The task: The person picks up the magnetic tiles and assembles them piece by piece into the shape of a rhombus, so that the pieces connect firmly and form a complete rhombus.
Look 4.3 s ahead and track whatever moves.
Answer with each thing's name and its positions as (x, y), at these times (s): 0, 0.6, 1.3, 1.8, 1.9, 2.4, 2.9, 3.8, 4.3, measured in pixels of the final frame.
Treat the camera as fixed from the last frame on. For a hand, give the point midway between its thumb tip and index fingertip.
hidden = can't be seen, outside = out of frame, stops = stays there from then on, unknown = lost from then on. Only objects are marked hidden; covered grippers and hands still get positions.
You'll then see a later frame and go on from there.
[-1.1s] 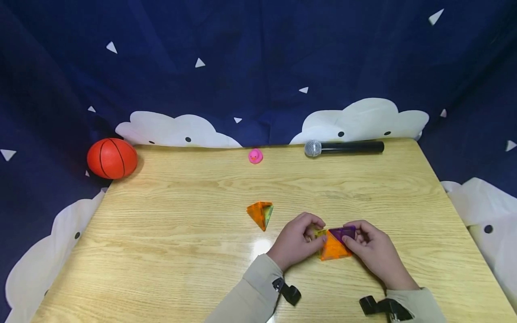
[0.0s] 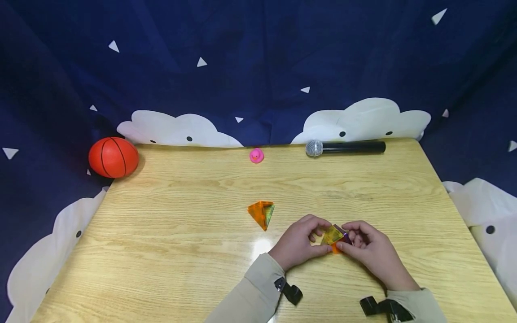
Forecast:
yellow triangular magnetic tile: (332, 236) (327, 227) (326, 226) (325, 226) (326, 227) (327, 228) (324, 228) (318, 225) (317, 226)
joined orange and purple magnetic tiles: (340, 243) (328, 238) (327, 237) (327, 236) (328, 237) (326, 238) (316, 235) (310, 232) (310, 232)
orange and green magnetic tile pyramid: (262, 213) (262, 213) (240, 203) (250, 200) (254, 202) (261, 206) (267, 208) (281, 219) (286, 220)
left hand: (333, 237) (313, 218) (248, 195) (249, 197) (253, 199) (265, 201) (275, 204) (290, 217) (296, 220)
right hand: (341, 234) (340, 233) (335, 235) (334, 234) (333, 235) (329, 238) (326, 237) (322, 235) (323, 234)

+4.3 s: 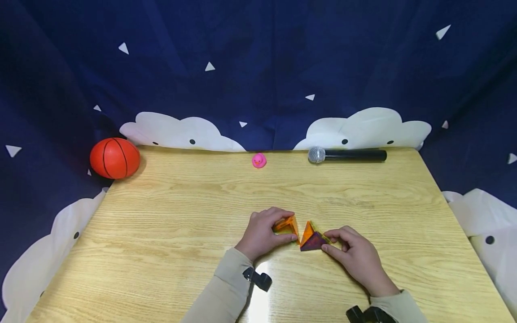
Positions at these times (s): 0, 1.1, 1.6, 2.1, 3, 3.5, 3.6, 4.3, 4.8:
yellow triangular magnetic tile: (319, 232) (319, 232) (318, 231) (319, 227) (317, 225) (311, 221) (309, 221) (313, 225) (313, 226)
orange and green magnetic tile pyramid: (288, 226) (296, 229) (295, 230) (296, 233) (296, 227) (291, 228) stops
left hand: (298, 226) (290, 225) (289, 225) (290, 232) (288, 224) (293, 226) stops
right hand: (325, 241) (326, 242) (330, 239) (331, 234) (325, 229) (323, 228) (319, 229) (309, 230) (309, 230)

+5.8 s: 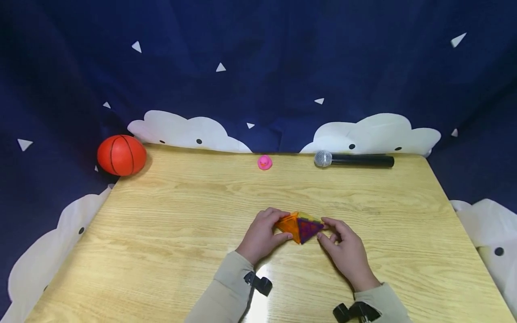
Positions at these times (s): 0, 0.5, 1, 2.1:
left hand: (294, 224) (287, 223) (261, 223) (214, 164)
right hand: (321, 226) (324, 226) (340, 231) (375, 171)

